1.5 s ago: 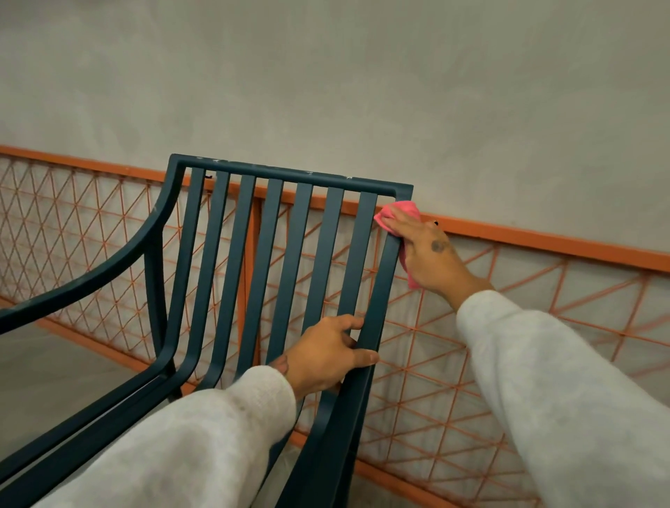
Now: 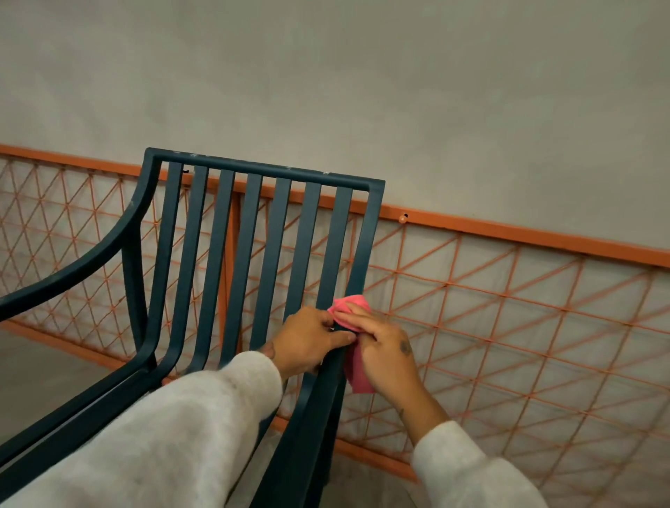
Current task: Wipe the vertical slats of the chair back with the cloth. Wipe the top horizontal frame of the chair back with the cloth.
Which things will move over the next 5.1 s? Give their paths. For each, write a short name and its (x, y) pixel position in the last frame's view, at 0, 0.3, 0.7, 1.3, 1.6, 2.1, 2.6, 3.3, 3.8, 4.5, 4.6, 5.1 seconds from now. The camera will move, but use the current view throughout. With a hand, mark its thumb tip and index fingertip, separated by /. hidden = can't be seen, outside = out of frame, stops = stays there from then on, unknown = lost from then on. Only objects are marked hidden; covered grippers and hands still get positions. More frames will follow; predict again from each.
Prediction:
pink cloth: (353, 337) (351, 368) (341, 405) (343, 406) (343, 399) (348, 389) (391, 330) (386, 145) (297, 141) (335, 141) (330, 161) (285, 166)
left hand: (357, 333)/(352, 334) (347, 361)/(344, 360) (333, 388)/(346, 367) (335, 390)/(342, 369) (334, 392)/(342, 373) (332, 395)/(335, 377) (316, 310)/(311, 287) (230, 124)/(232, 134) (155, 139)/(170, 135) (194, 145)/(209, 143) (198, 148)/(203, 151) (201, 153)/(201, 154)
right hand: (361, 333)/(332, 311) (354, 357)/(324, 336) (338, 386)/(323, 366) (344, 388)/(319, 369) (351, 384)/(317, 359) (356, 378)/(318, 351) (393, 313)/(383, 262) (387, 119)/(385, 126) (309, 128)/(311, 124) (343, 123)/(354, 125) (336, 145)/(347, 148) (286, 159)/(288, 155)

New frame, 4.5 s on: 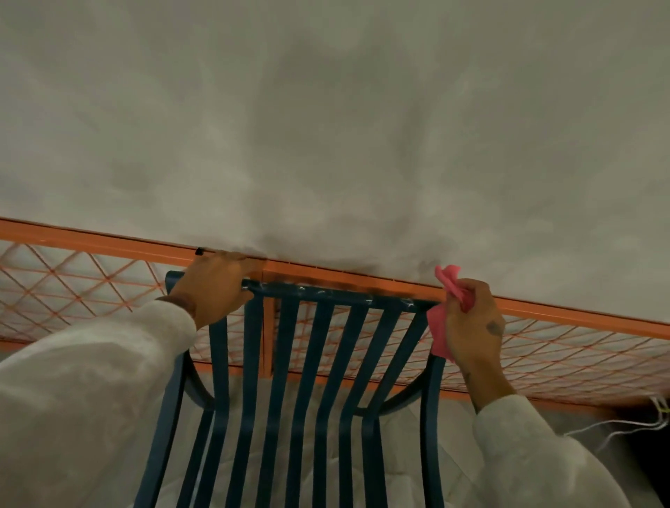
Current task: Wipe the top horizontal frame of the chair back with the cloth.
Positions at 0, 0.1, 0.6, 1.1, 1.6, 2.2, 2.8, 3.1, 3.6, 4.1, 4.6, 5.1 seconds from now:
pink cloth: (443, 311) (429, 320) (377, 319) (368, 310) (391, 319) (361, 307) (324, 299) (289, 299) (337, 313) (336, 401) (353, 458) (317, 419)
left hand: (252, 290)/(261, 272) (255, 289)/(259, 285) (257, 290)/(257, 291) (255, 288)/(255, 283) (257, 290)/(257, 286) (257, 291)/(255, 286) (256, 291)/(253, 286) (255, 292)/(254, 284) (280, 282)/(284, 278) (339, 386)/(328, 366) (323, 455)/(285, 430) (303, 404)/(319, 357)
right hand: (453, 290)/(459, 279) (437, 302)/(439, 286) (377, 310)/(367, 284) (338, 281)/(342, 293) (398, 314)/(396, 288) (364, 316)/(365, 282) (337, 303)/(331, 275) (304, 308)/(289, 283) (357, 292)/(347, 273) (365, 364)/(346, 351) (372, 422)/(361, 389) (295, 430)/(297, 381)

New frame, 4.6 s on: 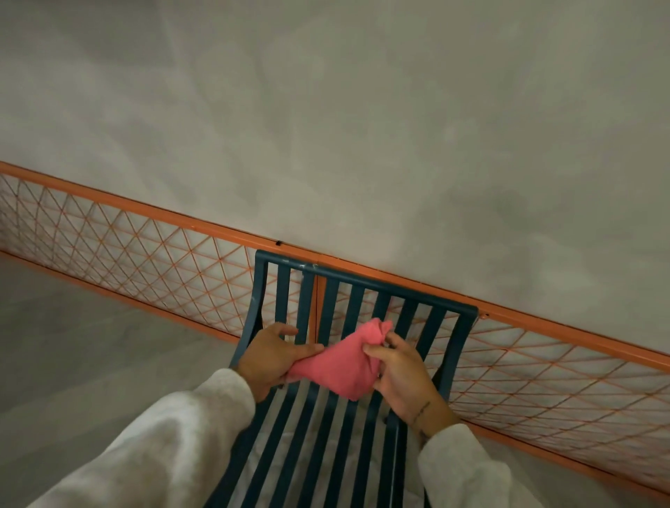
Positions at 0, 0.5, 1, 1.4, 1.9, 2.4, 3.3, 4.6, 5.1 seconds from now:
pink cloth: (345, 363) (323, 322) (311, 287) (305, 284) (309, 273) (309, 256) (297, 265) (248, 251) (302, 264)
left hand: (324, 345)/(306, 335) (315, 307)/(330, 288) (287, 239)/(270, 266) (294, 247)/(305, 252) (314, 269)/(323, 245) (295, 234)/(306, 226) (294, 222)/(302, 223) (252, 247)/(255, 238) (302, 267)/(306, 250)
right hand: (364, 347)/(361, 328) (309, 322)/(317, 304) (340, 282)/(338, 281) (332, 261)/(333, 250) (311, 257)/(323, 250) (323, 249)/(335, 232) (313, 282)/(326, 269) (339, 268)/(339, 266) (354, 303)/(362, 266)

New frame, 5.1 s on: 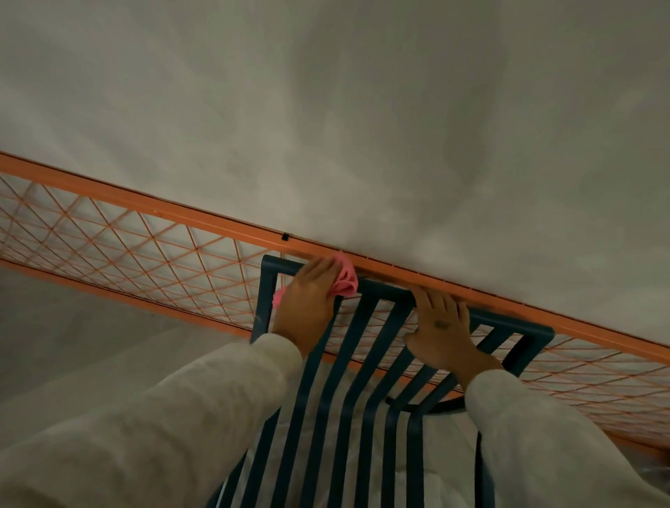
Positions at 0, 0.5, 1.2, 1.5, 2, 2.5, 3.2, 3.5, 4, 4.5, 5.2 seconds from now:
pink cloth: (335, 281) (326, 279) (350, 294) (334, 306) (332, 307) (329, 306) (326, 327) (268, 300) (264, 279) (262, 315) (242, 393)
left hand: (336, 287)/(339, 260) (308, 291)/(321, 255) (348, 310)/(349, 287) (324, 302)/(331, 302) (327, 303)/(331, 305) (323, 302)/(328, 306) (329, 312)/(330, 309) (255, 283)/(263, 298) (256, 301)/(263, 281) (253, 328)/(261, 314) (237, 411)/(245, 401)
right hand: (406, 331)/(411, 277) (405, 332)/(410, 277) (406, 337)/(408, 276) (403, 337)/(408, 277) (402, 337)/(407, 276) (396, 334)/(404, 276) (397, 335)/(404, 277) (348, 311)/(347, 266) (296, 311)/(295, 249) (284, 308)/(286, 250) (252, 345)/(225, 306)

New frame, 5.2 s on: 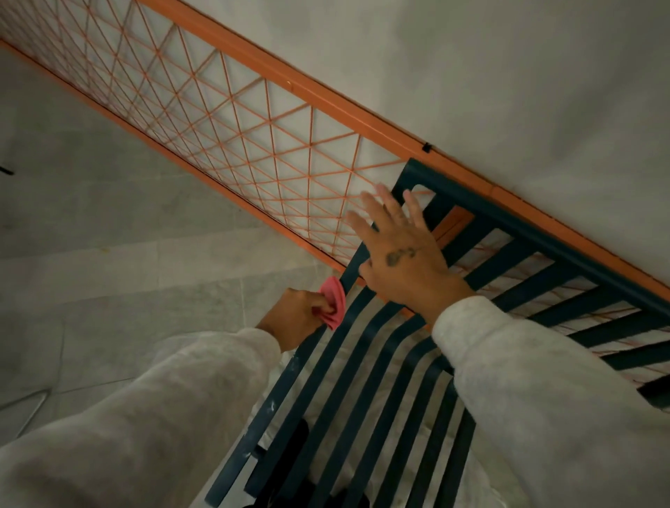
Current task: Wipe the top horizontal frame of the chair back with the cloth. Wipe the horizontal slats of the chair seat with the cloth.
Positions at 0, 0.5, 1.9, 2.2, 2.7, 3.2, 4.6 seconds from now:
pink cloth: (333, 304) (306, 352) outside (227, 496) outside outside outside
left hand: (325, 319)/(334, 312) (299, 374)/(306, 363) outside outside/(233, 502) outside outside (202, 504)/(215, 481)
right hand: (367, 256)/(350, 205) (350, 320)/(323, 284) (303, 439)/(268, 388) (295, 441)/(271, 386) (235, 440)/(272, 408) outside (239, 507)/(232, 500)

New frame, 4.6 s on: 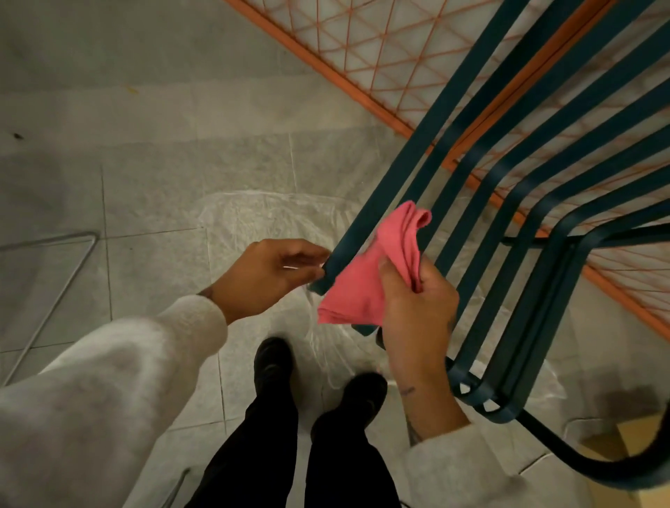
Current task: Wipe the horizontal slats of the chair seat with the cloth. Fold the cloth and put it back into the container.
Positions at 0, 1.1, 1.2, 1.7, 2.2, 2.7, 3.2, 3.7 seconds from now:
pink cloth: (375, 269) (341, 249) (342, 268) (615, 287) hidden outside outside (505, 426)
left hand: (319, 271)/(331, 253) (325, 259)/(337, 255) (326, 275)/(339, 259) (570, 179)/(532, 196) unknown
right hand: (381, 256)/(378, 243) (343, 275)/(332, 244) (350, 283)/(334, 258) outside/(655, 140) unknown

